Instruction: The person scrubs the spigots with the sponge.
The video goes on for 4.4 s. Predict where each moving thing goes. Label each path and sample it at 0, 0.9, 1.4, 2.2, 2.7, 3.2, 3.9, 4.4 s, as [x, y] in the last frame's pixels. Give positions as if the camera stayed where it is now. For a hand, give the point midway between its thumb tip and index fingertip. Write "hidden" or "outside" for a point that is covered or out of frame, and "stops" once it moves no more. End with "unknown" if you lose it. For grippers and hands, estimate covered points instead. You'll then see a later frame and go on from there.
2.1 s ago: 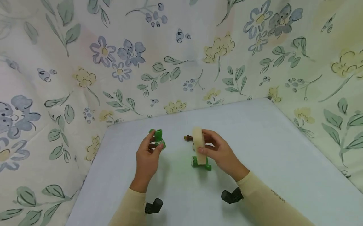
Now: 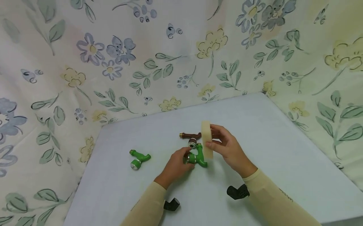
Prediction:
beige sponge: [207, 140] [193, 148] [187, 152] [193, 145] [189, 153] [188, 154] [190, 149] [193, 147]
green spigot: [198, 157] [179, 143] [177, 145] [180, 147] [178, 146] [177, 144] [179, 147] [180, 148]
left hand: [193, 157] [175, 137] [175, 140] [177, 143] [175, 139] [173, 138] [175, 141] [175, 141]
right hand: [207, 136] [191, 144] [185, 148] [191, 140] [186, 149] [184, 152] [189, 144] [190, 143]

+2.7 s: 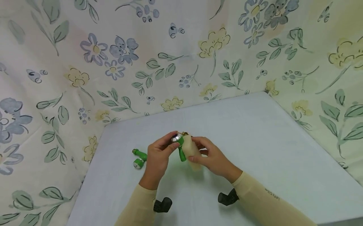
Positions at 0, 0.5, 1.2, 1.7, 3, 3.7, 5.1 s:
beige sponge: [192, 152] [190, 153] [193, 148] [196, 146] [190, 153] [196, 146] [194, 149]
left hand: [177, 138] [176, 137] [178, 140] [178, 140] [176, 138] [179, 140] [170, 137]
right hand: [189, 149] [187, 151] [191, 143] [192, 143] [186, 151] [193, 141] [192, 143]

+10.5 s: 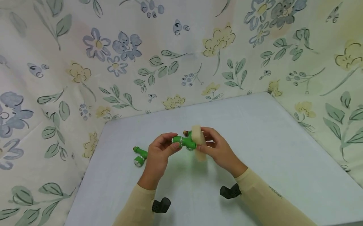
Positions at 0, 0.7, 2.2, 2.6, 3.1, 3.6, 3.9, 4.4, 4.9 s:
green spigot: [184, 142] [183, 141] [190, 146] [189, 146] [185, 140] [187, 146] [189, 147] [190, 148] [187, 145]
left hand: [178, 140] [178, 139] [190, 151] [190, 150] [188, 148] [189, 151] stops
right hand: [197, 137] [195, 140] [200, 134] [197, 139] [191, 142] [194, 140] [197, 137] [199, 137] [194, 143]

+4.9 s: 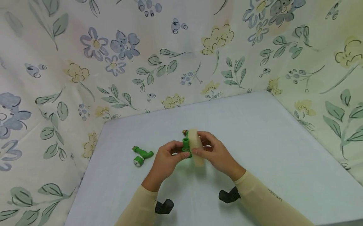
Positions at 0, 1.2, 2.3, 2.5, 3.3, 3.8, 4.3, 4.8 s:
beige sponge: [196, 148] [194, 151] [192, 153] [191, 154] [194, 153] [191, 155] [191, 157] [196, 149]
green spigot: [186, 145] [183, 136] [182, 135] [181, 135] [185, 137] [182, 134] [182, 135] [187, 143]
left hand: [188, 151] [184, 145] [182, 144] [182, 144] [184, 146] [181, 141] [181, 142] [186, 147]
right hand: [193, 142] [190, 146] [189, 148] [188, 148] [190, 145] [188, 151] [187, 149] [192, 143]

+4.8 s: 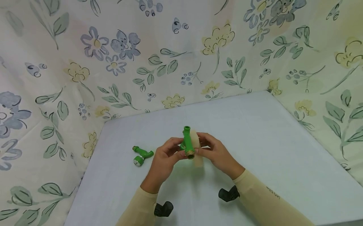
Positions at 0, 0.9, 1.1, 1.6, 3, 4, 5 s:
green spigot: [188, 143] [182, 142] [181, 154] [181, 150] [176, 144] [180, 147] [179, 148]
left hand: [187, 147] [182, 142] [183, 143] [183, 143] [175, 141] [177, 144] [176, 144]

